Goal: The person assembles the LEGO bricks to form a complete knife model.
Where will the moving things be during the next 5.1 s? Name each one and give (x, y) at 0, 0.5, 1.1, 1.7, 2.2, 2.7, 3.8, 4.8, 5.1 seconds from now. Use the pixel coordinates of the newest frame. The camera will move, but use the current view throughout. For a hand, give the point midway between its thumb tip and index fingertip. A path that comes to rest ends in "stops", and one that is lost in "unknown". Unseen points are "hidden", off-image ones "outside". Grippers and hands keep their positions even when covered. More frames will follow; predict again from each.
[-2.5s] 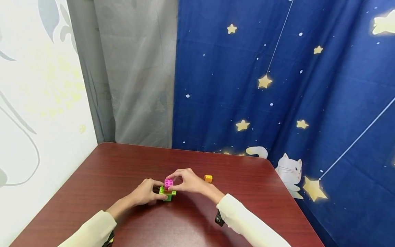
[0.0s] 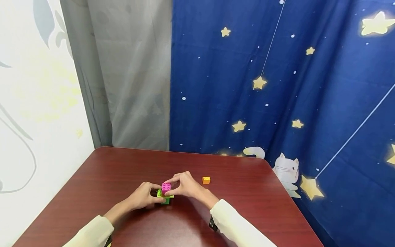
right hand: (160, 191) (161, 191) (161, 191) (161, 191) (164, 191) (173, 182) (176, 178) (177, 182) (176, 181)

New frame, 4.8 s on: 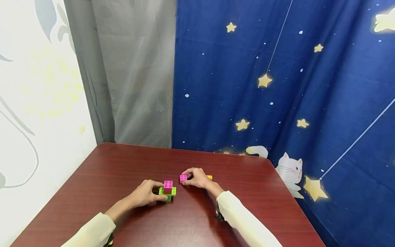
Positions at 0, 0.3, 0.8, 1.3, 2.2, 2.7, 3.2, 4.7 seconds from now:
pink square LEGO brick: (183, 178) (184, 178) (183, 178) (180, 177) (174, 177) (170, 179) (169, 181) (169, 183)
right hand: (179, 180) (178, 179) (177, 179) (174, 179) (168, 178) (163, 181) (163, 183) (163, 185)

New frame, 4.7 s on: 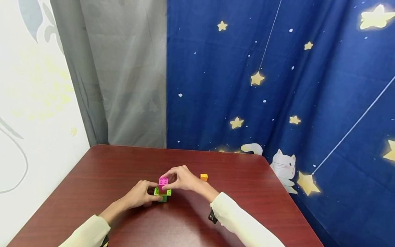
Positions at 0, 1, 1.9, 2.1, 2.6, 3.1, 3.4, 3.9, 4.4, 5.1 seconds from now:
right hand: (158, 185) (156, 186) (157, 186) (157, 186) (157, 187) (157, 187) (157, 187) (160, 185) (167, 182) (179, 178)

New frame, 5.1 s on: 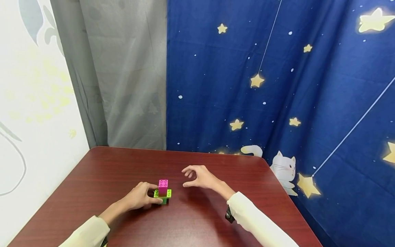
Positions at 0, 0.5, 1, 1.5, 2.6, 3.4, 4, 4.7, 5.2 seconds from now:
right hand: (179, 180) (186, 178) (192, 176) (197, 176) (199, 181) (198, 178) (198, 179) (197, 178) (192, 175)

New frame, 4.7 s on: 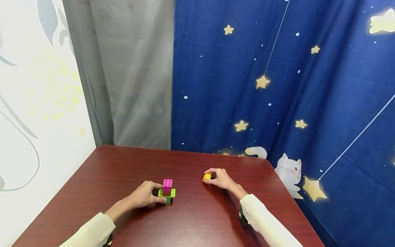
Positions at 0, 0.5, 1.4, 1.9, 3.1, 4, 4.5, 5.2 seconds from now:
yellow-orange curved LEGO brick: (207, 178) (202, 175) (190, 170) (185, 167) (172, 175) (168, 180) stops
right hand: (201, 178) (196, 176) (184, 171) (179, 168) (166, 177) (162, 182) stops

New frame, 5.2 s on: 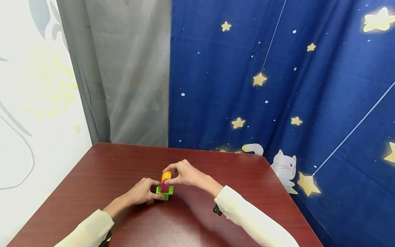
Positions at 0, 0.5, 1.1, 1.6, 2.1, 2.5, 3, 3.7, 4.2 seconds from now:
green LEGO handle with lime crossguard: (165, 194) (165, 194) (164, 194) (165, 194) (165, 194) (166, 195) (176, 197) (183, 197) (184, 196)
pink square LEGO brick: (165, 188) (165, 188) (165, 188) (165, 188) (165, 188) (167, 189) (176, 187) (185, 185) (185, 184)
pink square LEGO brick: (165, 185) (165, 185) (165, 185) (165, 185) (165, 185) (167, 187) (178, 183) (189, 180) (188, 180)
yellow-orange curved LEGO brick: (166, 177) (166, 176) (166, 176) (166, 177) (166, 176) (168, 177) (177, 174) (187, 173) (186, 174)
left hand: (161, 196) (161, 195) (161, 195) (161, 195) (161, 194) (163, 196) (169, 187) (179, 182) (178, 182)
right hand: (160, 180) (160, 180) (159, 180) (158, 181) (160, 180) (164, 179) (174, 175) (185, 174) (184, 179)

